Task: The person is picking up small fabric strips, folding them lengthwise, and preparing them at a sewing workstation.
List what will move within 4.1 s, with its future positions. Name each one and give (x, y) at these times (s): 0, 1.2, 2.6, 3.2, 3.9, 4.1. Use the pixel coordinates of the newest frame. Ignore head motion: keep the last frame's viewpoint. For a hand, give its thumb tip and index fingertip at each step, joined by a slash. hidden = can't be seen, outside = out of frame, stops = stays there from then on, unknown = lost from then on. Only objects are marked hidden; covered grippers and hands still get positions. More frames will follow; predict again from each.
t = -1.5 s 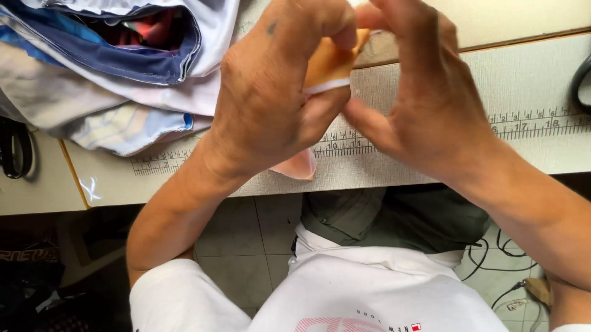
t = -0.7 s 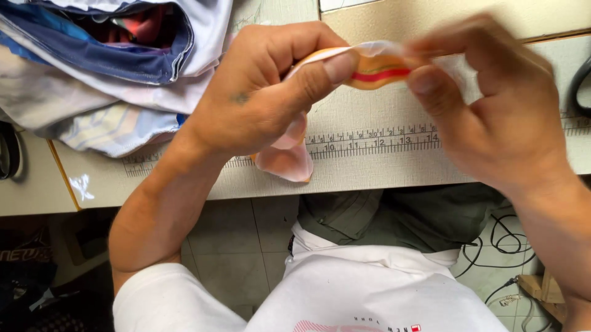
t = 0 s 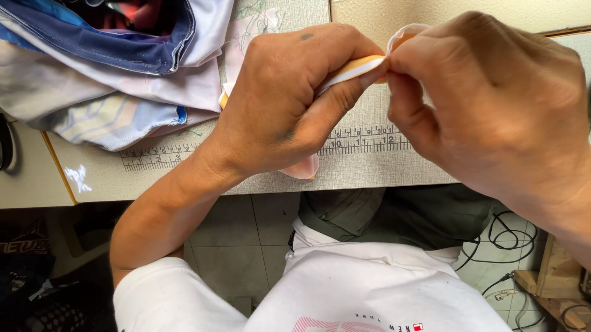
orange fabric strip with red stripe: (371, 65) (385, 67) (391, 37) (399, 68) (387, 59) (374, 84)
left hand: (373, 74)/(377, 73) (380, 52)/(381, 84) (373, 55)/(378, 57) (364, 86)/(373, 77) (360, 87)/(377, 87) (350, 80)/(375, 79)
right hand: (405, 49)/(408, 58) (412, 64)/(418, 51) (487, 51)/(505, 53) (411, 83)/(420, 86) (450, 84)/(464, 47) (405, 124)/(394, 77)

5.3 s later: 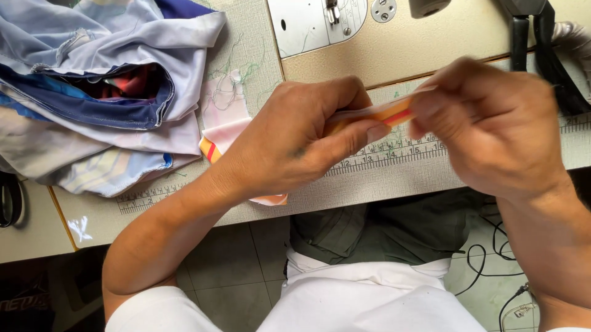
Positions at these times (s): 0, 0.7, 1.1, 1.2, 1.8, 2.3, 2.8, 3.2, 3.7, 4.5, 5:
orange fabric strip with red stripe: (386, 113) (380, 101) (345, 138) (331, 136) (333, 128) (293, 110) (335, 126) (307, 122) (316, 124) (341, 124) (317, 114)
left hand: (379, 128)/(357, 127) (329, 132)/(310, 143) (316, 119)/(317, 108) (329, 125)/(322, 113) (319, 135)/(316, 119) (297, 115)/(296, 111) (309, 121)/(307, 103) (305, 118)/(305, 108) (292, 129)/(284, 120) (296, 123)/(317, 125) (305, 119)/(317, 136)
right hand: (420, 96)/(418, 109) (510, 79)/(476, 66) (415, 238)/(394, 199) (403, 200)/(394, 160) (354, 135)/(364, 127) (432, 89)/(436, 111) (345, 138)/(345, 135) (361, 129)/(367, 107) (396, 84)/(395, 78) (399, 113)/(389, 123) (325, 109)/(323, 108)

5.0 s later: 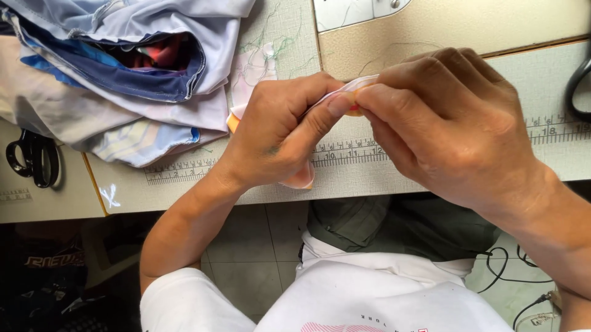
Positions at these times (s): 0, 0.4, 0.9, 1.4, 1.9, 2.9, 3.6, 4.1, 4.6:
orange fabric strip with red stripe: (356, 94) (358, 98) (354, 102) (362, 99) (351, 100) (369, 87) (354, 91) (358, 100) (330, 103)
left hand: (343, 98)/(353, 118) (341, 94)/(345, 121) (344, 101)/(354, 122) (340, 97)/(354, 121) (340, 99)/(353, 114) (332, 94)/(346, 120) (334, 94)/(343, 122) (347, 115)/(347, 127) (321, 129)/(342, 140)
right hand: (365, 89)/(364, 87) (381, 83)/(389, 91) (373, 88)/(367, 89) (380, 94)/(389, 84) (371, 88)/(357, 89) (415, 69)/(416, 61) (382, 77)/(384, 81) (376, 108)/(379, 91) (456, 73)/(478, 104)

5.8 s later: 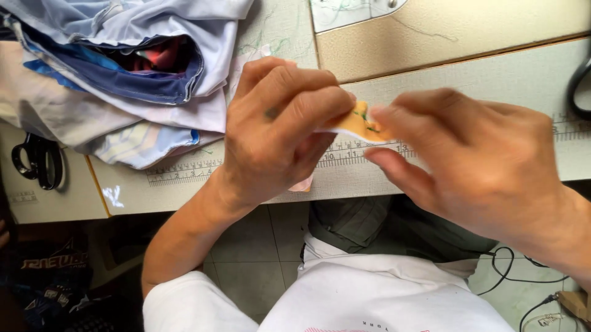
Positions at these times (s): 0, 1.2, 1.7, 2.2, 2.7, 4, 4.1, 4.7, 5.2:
orange fabric strip with red stripe: (358, 124) (355, 117) (356, 109) (373, 118) (317, 92) (353, 110) (353, 108) (353, 116) (358, 129)
left hand: (339, 101)/(344, 101) (344, 111)/(342, 104) (326, 112)/(332, 112) (330, 105)/(347, 113) (298, 100)/(305, 97) (342, 115)/(359, 120) (342, 119)/(358, 124) (336, 120)/(345, 138) (331, 134)/(334, 159)
right hand: (378, 135)/(385, 107) (377, 97)/(374, 100) (478, 67)/(478, 45) (402, 116)/(406, 113) (453, 97)/(460, 92) (375, 110)/(374, 105) (369, 120)/(368, 103) (382, 114)/(388, 98) (472, 83)/(467, 73)

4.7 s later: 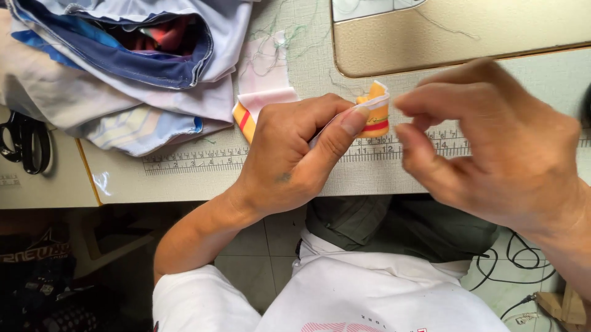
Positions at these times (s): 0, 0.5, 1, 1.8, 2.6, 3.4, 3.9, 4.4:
orange fabric strip with red stripe: (375, 115) (379, 129) (380, 140) (371, 138) (378, 131) (381, 137) (402, 126) (390, 120)
left hand: (359, 118)/(363, 137) (353, 133)/(350, 158) (371, 139)/(371, 156) (369, 121)/(369, 140) (371, 118)/(371, 137) (368, 129)/(367, 133) (379, 144)/(361, 152) (386, 121)/(387, 104)
right hand: (401, 115)/(409, 99) (491, 89)/(488, 79) (392, 142)/(396, 147) (386, 131)/(389, 129) (405, 116)/(406, 116) (400, 133)/(388, 147) (430, 98)/(443, 109) (421, 151)/(429, 116)

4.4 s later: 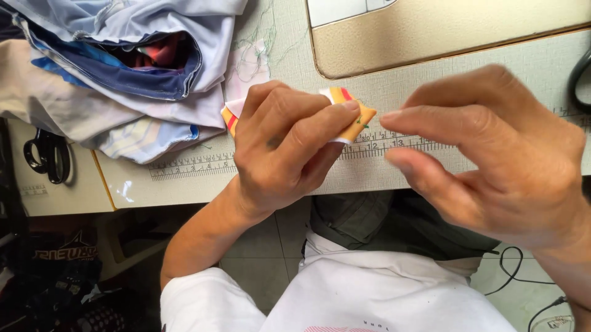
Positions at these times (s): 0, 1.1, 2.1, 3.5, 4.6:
orange fabric strip with red stripe: (356, 118) (354, 123) (349, 131) (251, 108) (335, 112)
left hand: (353, 119)/(349, 104) (342, 117)/(340, 115) (340, 138)/(348, 125) (269, 87)/(287, 103) (317, 110)/(316, 116)
right hand: (387, 147)/(393, 113) (366, 125)/(375, 119) (394, 127)/(388, 128) (462, 107)/(455, 113) (356, 125)/(354, 118)

